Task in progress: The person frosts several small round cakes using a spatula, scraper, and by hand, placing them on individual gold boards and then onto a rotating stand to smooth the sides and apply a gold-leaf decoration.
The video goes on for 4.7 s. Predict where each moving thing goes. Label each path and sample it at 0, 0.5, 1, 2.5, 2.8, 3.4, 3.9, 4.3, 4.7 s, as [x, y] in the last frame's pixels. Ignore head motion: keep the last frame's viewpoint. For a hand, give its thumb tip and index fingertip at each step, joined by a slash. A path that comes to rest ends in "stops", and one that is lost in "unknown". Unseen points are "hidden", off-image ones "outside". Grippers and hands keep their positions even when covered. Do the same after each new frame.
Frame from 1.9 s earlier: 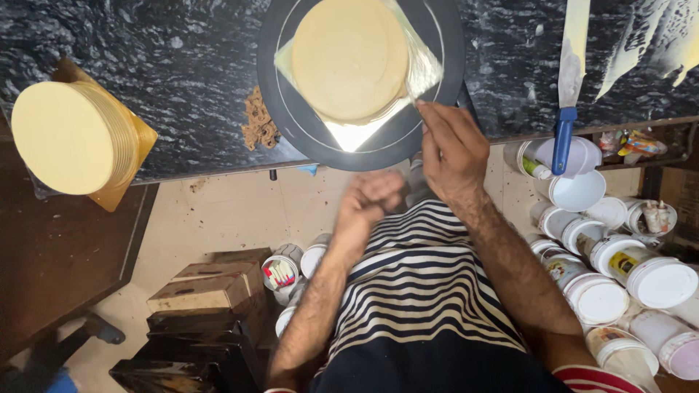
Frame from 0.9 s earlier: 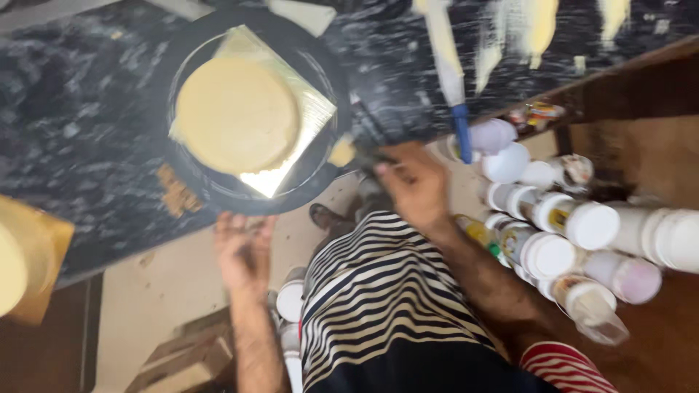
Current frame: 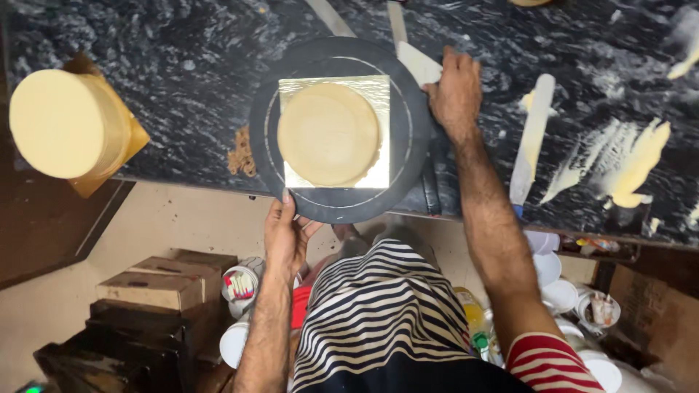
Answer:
small frosted cake on gold board: [330, 134] [329, 131] [330, 132] [334, 138] [336, 136] [346, 129] [344, 119] stops
dark round cake turntable: [340, 130] [330, 136] [351, 145] [362, 146] [366, 147] [376, 141] [356, 118] [343, 140] [353, 133]
white triangular comb scraper: [421, 66] [498, 92] [397, 167] [398, 177] [398, 178] [456, 179] [491, 158] [479, 12] [479, 12]
left hand: [286, 194]/[301, 190] [253, 137]/[266, 131] [262, 146]/[270, 137] [349, 273]/[355, 223] [329, 253]/[317, 205] [304, 231]/[301, 198] [310, 167]/[314, 152] [297, 174]/[301, 159] [292, 168]/[294, 154]
right hand: [423, 83]/[444, 46] [517, 111]/[524, 106] [404, 188]/[408, 175] [398, 211]/[404, 196] [400, 210]/[405, 195] [475, 204]/[475, 196] [499, 191]/[492, 172] [538, 172]/[570, 159] [598, 221]/[627, 221]

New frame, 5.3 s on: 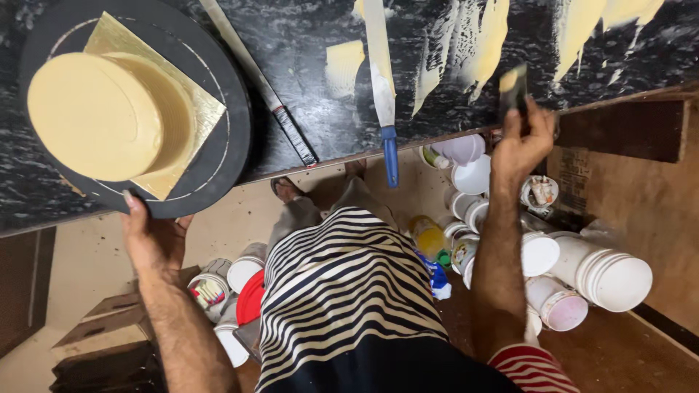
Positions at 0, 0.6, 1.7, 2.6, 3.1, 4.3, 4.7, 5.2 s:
small frosted cake on gold board: [107, 116] [107, 116] [107, 116] [107, 116] [107, 116] [107, 116] [107, 116] [74, 129]
dark round cake turntable: [135, 107] [157, 111] [163, 105] [163, 105] [163, 105] [163, 105] [155, 111] [151, 117]
rectangular steel scraper: [512, 93] [436, 133] [314, 181] [347, 191] [363, 181] [356, 102] [372, 124] [152, 135]
blue-handled palette knife: [382, 85] [382, 85] [388, 65] [581, 78] [479, 17] [449, 75] stops
left hand: [127, 197]/[138, 172] [117, 188]/[120, 161] [319, 194]/[329, 198] [331, 204]/[338, 213] [353, 195]/[361, 205] [250, 224]/[263, 210] [130, 184]/[157, 186] [56, 150]/[86, 147]
right hand: [505, 118]/[520, 101] [459, 141]/[455, 135] [393, 150]/[414, 104] [564, 135]/[565, 126] [480, 94]/[491, 74] [383, 122]/[368, 102] [392, 113]/[401, 113] [206, 110]/[213, 109]

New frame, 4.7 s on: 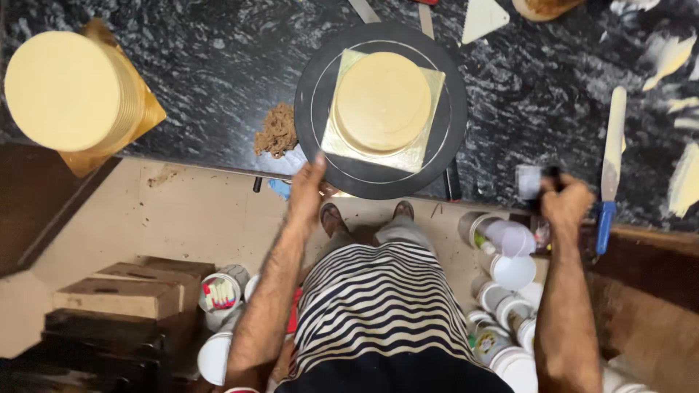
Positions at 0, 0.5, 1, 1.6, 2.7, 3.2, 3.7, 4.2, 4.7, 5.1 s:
small frosted cake on gold board: [382, 103] [380, 103] [378, 110] [374, 111] [383, 124] [372, 127] stops
dark round cake turntable: [380, 110] [382, 114] [378, 114] [377, 113] [403, 128] stops
rectangular steel scraper: [536, 182] [455, 129] [445, 131] [440, 139] [466, 141] [455, 141] [465, 134] [476, 125] [467, 141] [469, 134]
left hand: [321, 158]/[331, 168] [299, 110]/[308, 117] [351, 217]/[348, 209] [348, 211]/[338, 193] [339, 217]/[328, 185] [357, 228]/[342, 198] [366, 234]/[352, 199] [358, 228]/[339, 195] [358, 230]/[340, 194] [352, 227]/[327, 191]
right hand: [546, 180]/[552, 183] [458, 125]/[462, 126] [449, 128]/[456, 133] [441, 136]/[449, 141] [478, 162]/[488, 159] [466, 160]/[474, 150] [470, 156]/[477, 148] [476, 157]/[480, 161] [469, 160]/[477, 150] [469, 157]/[473, 162]

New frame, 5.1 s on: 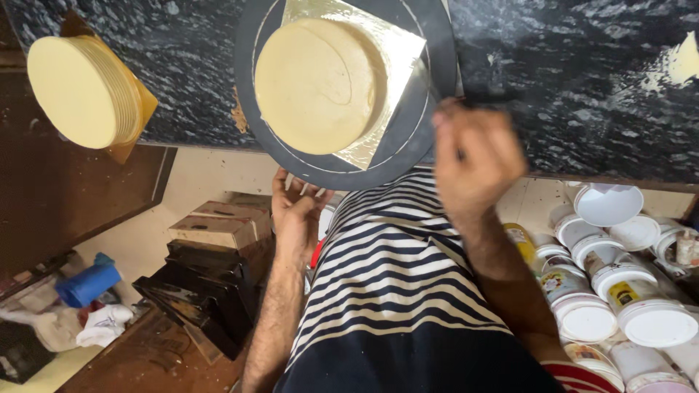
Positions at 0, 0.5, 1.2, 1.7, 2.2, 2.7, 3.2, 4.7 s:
small frosted cake on gold board: [319, 85] [319, 89] [325, 88] [325, 85] [326, 82] [323, 82] [327, 77] [329, 61]
dark round cake turntable: [345, 79] [344, 81] [344, 72] [344, 72] [344, 72] [343, 74] [348, 73] [325, 69]
rectangular steel scraper: [428, 83] [389, 101] [434, 83] [449, 73] [402, 93] [445, 66] [421, 100] outside
left hand: [316, 204]/[290, 162] [319, 207]/[294, 162] [321, 203]/[295, 160] [312, 198]/[284, 159] [318, 200]/[294, 159] [315, 202]/[285, 161] [318, 202]/[291, 161] [285, 160]/[283, 144]
right hand: [431, 119]/[435, 126] [427, 122]/[430, 116] [439, 109]/[444, 99] [440, 110]/[436, 120] [437, 110]/[435, 113] [440, 112]/[448, 110] [433, 113]/[440, 104] [479, 100]/[493, 51]

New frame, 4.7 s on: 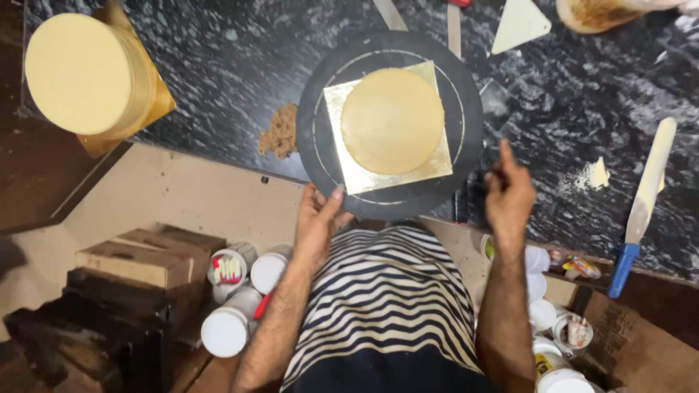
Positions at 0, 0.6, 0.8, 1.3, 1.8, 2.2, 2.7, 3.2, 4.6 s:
small frosted cake on gold board: [392, 121] [400, 119] [392, 116] [374, 103] stops
dark round cake turntable: [390, 126] [395, 127] [406, 130] [438, 134] [441, 130] [433, 136] [427, 133] [422, 129] [356, 141]
blue-handled palette knife: [643, 205] [647, 205] [651, 202] outside [631, 210] [654, 219] [607, 215] [571, 200] [607, 193]
left hand: [338, 190]/[332, 177] [345, 181]/[344, 165] [348, 181]/[345, 160] [370, 189]/[359, 168] [382, 191]/[375, 177] [380, 192]/[371, 181] [372, 190]/[367, 177] [372, 189]/[364, 172] [337, 198]/[335, 184]
right hand: [493, 175]/[510, 142] [605, 260]/[658, 251] [609, 263]/[655, 231] [647, 242]/[675, 232] [591, 258]/[593, 247] [581, 261]/[607, 235] [556, 254]/[570, 236] [547, 254]/[565, 240] [558, 239]/[573, 224]

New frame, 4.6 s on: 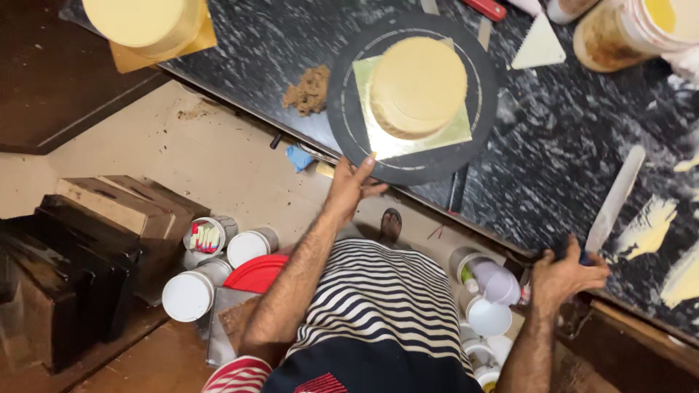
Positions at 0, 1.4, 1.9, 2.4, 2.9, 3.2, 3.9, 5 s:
small frosted cake on gold board: [417, 88] [425, 106] [402, 91] [348, 96] [298, 68] [301, 62] [314, 79] [327, 71]
dark round cake turntable: [412, 99] [412, 81] [420, 88] stops
blue-handled palette knife: [609, 213] [595, 155] [595, 155] [595, 155] [595, 155] [595, 155] [595, 155] hidden
left hand: [369, 158]/[366, 149] [361, 78]/[351, 74] [336, 71]/[349, 70] [283, 58]/[299, 63] [228, 48]/[244, 47] [235, 44]/[250, 42] [256, 64]/[268, 67] [272, 60]/[285, 58]
right hand: [552, 253]/[569, 240] [466, 145]/[475, 125] [452, 134]/[454, 117] [416, 30]/[411, 31] outside outside outside outside

